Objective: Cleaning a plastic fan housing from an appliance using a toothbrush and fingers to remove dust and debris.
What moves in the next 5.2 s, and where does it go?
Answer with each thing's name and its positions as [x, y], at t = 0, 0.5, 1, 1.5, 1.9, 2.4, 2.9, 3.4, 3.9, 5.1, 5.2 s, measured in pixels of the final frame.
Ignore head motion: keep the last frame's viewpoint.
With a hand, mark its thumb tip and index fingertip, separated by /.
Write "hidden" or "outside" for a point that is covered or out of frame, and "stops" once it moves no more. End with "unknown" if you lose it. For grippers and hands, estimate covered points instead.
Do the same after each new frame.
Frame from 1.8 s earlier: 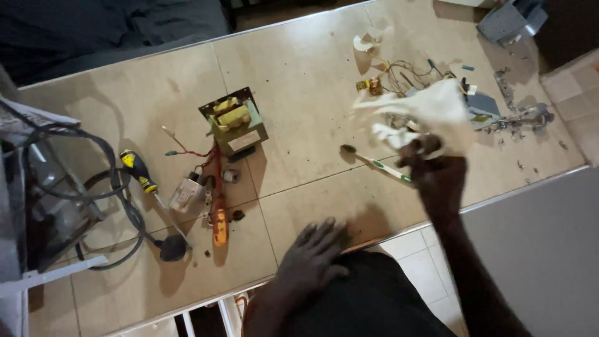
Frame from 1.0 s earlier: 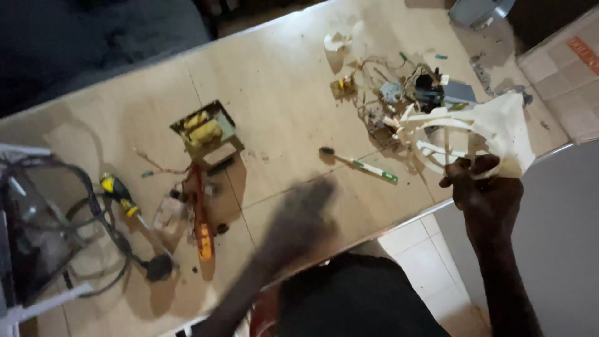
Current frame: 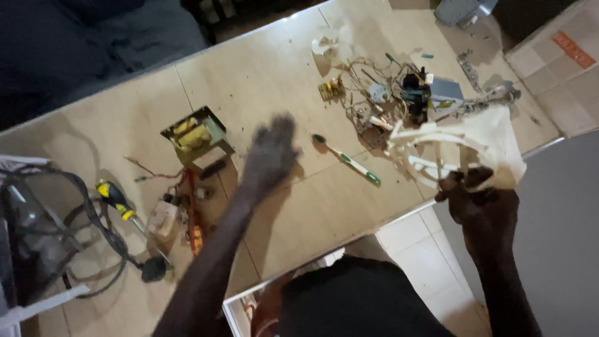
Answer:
cream plastic fan housing: [457, 150] [465, 174] [440, 157] [397, 160] [359, 161] [340, 155] [305, 155] [284, 178] [299, 193] [321, 206] [323, 205]
dark flat metal blade: hidden hidden hidden [435, 194] [408, 184] [381, 169] [345, 174] [334, 173] [320, 173] [323, 179] [330, 186]
left hand: [296, 148]/[291, 121] [329, 232]/[336, 203] [282, 161]/[265, 136] [205, 113]/[256, 119] [242, 124]/[256, 132] [281, 144]/[323, 128] [282, 138]/[274, 113] [294, 186]/[274, 155] [303, 205]/[292, 174] [329, 223]/[317, 179] [335, 219]/[318, 180]
right hand: [445, 180]/[450, 201] [452, 200]/[466, 199] [427, 186]/[434, 190] [397, 194]/[404, 199] [384, 180]/[375, 191] [367, 177]/[365, 197] [326, 192]/[340, 199] [323, 228]/[323, 237] [329, 178]/[315, 169] [326, 183]/[338, 192] [332, 189]/[348, 202]

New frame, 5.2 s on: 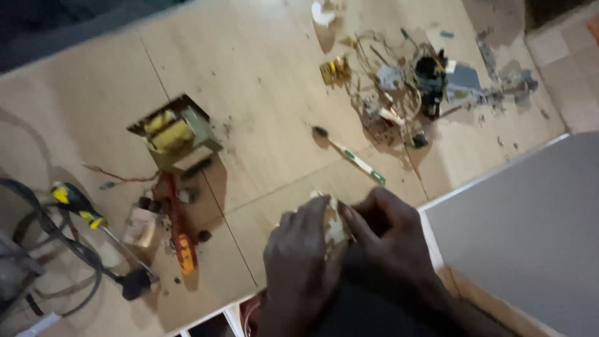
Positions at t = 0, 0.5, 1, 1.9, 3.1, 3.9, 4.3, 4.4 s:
cream plastic fan housing: [332, 227] [327, 221] [325, 215] [328, 228] [341, 233] [338, 230] [326, 223] [314, 215]
dark flat metal blade: [341, 206] [339, 200] [345, 203] [357, 199] hidden hidden [362, 209] [364, 209]
left hand: [345, 242]/[327, 198] [340, 243]/[329, 197] [347, 237]/[330, 193] [341, 247]/[326, 197] [352, 258]/[343, 208] [349, 254]/[340, 205] [343, 248]/[318, 199] [337, 235]/[302, 198]
right hand: [343, 209]/[361, 226] [343, 203]/[359, 217] [347, 207]/[359, 222] [362, 204]/[364, 203] [365, 216]/[363, 219] [363, 203]/[363, 204] [370, 211]/[364, 206] [372, 216]/[374, 212]

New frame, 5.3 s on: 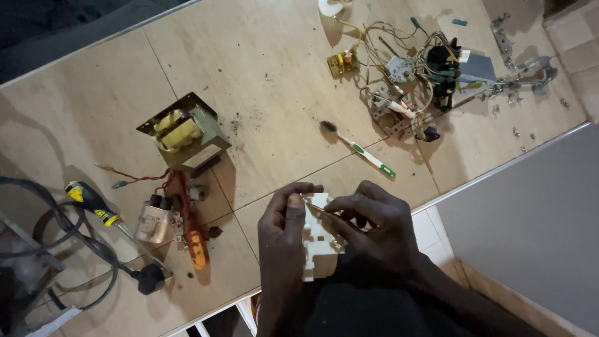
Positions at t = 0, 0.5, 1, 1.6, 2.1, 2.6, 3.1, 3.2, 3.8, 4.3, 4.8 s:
cream plastic fan housing: [321, 237] [321, 238] [321, 241] [321, 243] [314, 246] [314, 246] [311, 244] [310, 244] [312, 244] [313, 247] [312, 237]
dark flat metal blade: [318, 209] [318, 211] [319, 206] [320, 213] [316, 227] [321, 234] [317, 235] [315, 232] [317, 233] [319, 233] [329, 226]
left hand: [298, 196]/[315, 189] [298, 195]/[319, 191] [293, 199]/[315, 194] [305, 226]/[306, 200] [315, 255]/[309, 193] [315, 263]/[310, 192] [309, 259]/[310, 190] [309, 258]/[312, 189] [312, 259]/[315, 189] [312, 264]/[315, 190] [290, 222]/[311, 184]
right hand: [326, 218]/[329, 207] [327, 220]/[329, 211] [327, 214]/[330, 209] [332, 214]/[329, 214] [329, 224]/[322, 224] [328, 238]/[328, 232] [324, 236]/[319, 233] [321, 232]/[321, 230] [324, 236]/[320, 235] [324, 235]/[322, 233] [338, 233]/[341, 230]

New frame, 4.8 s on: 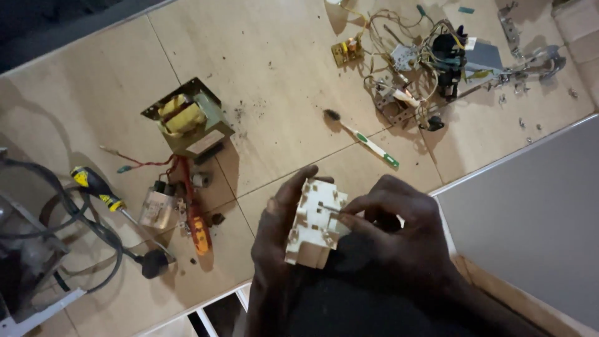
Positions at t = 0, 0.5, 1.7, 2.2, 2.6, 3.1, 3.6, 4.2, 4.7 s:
cream plastic fan housing: [315, 222] [312, 213] [302, 194] [307, 197] [297, 200] [300, 175] [291, 179] [294, 163] [299, 182]
dark flat metal blade: [332, 210] [345, 202] [339, 214] [317, 216] [355, 227] [358, 176] [370, 181] stops
left hand: [293, 206]/[314, 170] [291, 207]/[304, 158] [289, 196]/[274, 171] [290, 201]/[284, 175] [288, 189]/[269, 162] [257, 186]/[252, 159] [245, 191]/[233, 169] [298, 193]/[295, 182] [254, 188]/[266, 171]
right hand: [341, 217]/[344, 214] [352, 211]/[356, 207] [340, 217]/[346, 213] [321, 219]/[326, 215] [358, 225]/[367, 228] [360, 181]/[364, 181] [370, 165]/[378, 172] [380, 155]/[384, 149] [398, 153]/[393, 149]

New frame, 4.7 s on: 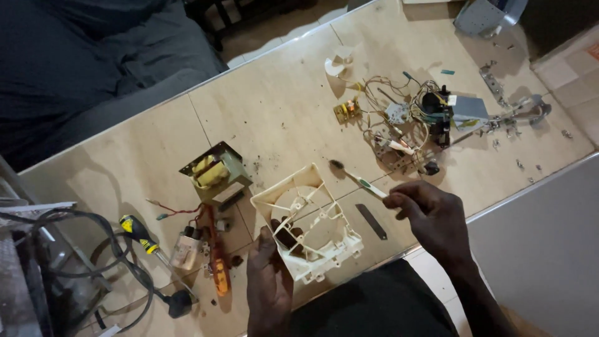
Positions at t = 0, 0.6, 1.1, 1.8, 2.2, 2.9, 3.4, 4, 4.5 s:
cream plastic fan housing: [307, 223] [317, 228] [318, 225] [317, 216] [288, 219] [301, 208] [288, 201] [267, 191] [261, 193]
dark flat metal blade: [372, 221] [372, 221] hidden hidden [368, 215] [370, 222] [364, 223] [356, 222] [328, 232]
left hand: [267, 229]/[278, 214] [276, 232]/[289, 225] [279, 219]/[279, 213] [298, 242]/[308, 217] [273, 232]/[292, 224] [280, 228]/[299, 220] [274, 225]/[279, 205] [285, 235]/[256, 200] [318, 256]/[257, 211]
right hand: [393, 196]/[389, 193] [368, 214]/[362, 188] [344, 219]/[343, 207] [351, 213]/[348, 196] [374, 229]/[379, 219] [372, 233]/[373, 215] [362, 233]/[368, 216] [363, 231]/[357, 227] [338, 239]/[331, 230]

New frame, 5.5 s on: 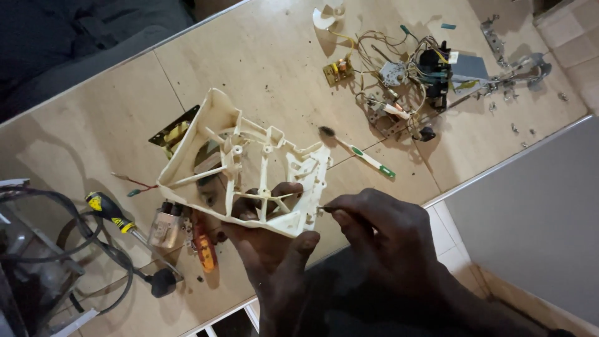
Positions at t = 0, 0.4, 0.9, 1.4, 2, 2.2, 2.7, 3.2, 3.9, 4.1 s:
cream plastic fan housing: [245, 167] [244, 166] [246, 164] [244, 169] [237, 170] [241, 170] [245, 163] [239, 165] [239, 166] [233, 169]
dark flat metal blade: [327, 209] [325, 208] [331, 205] [327, 215] [324, 209] [334, 214] [361, 186] [328, 212] stops
left hand: [316, 236]/[233, 188] [315, 233]/[235, 191] [322, 232]/[234, 189] [328, 239]/[229, 190] [219, 222]/[259, 187] [242, 206]/[293, 188] [293, 221]/[261, 208] [295, 241]/[247, 210] [300, 247]/[252, 215] [306, 242]/[192, 186]
right hand: [336, 213]/[328, 208] [333, 213]/[328, 208] [344, 210]/[336, 205] [335, 221]/[339, 218] [333, 213]/[341, 221] [343, 216]/[344, 222] [355, 211]/[368, 195] [336, 219]/[337, 207] [339, 217]/[334, 209] [338, 219]/[333, 213]

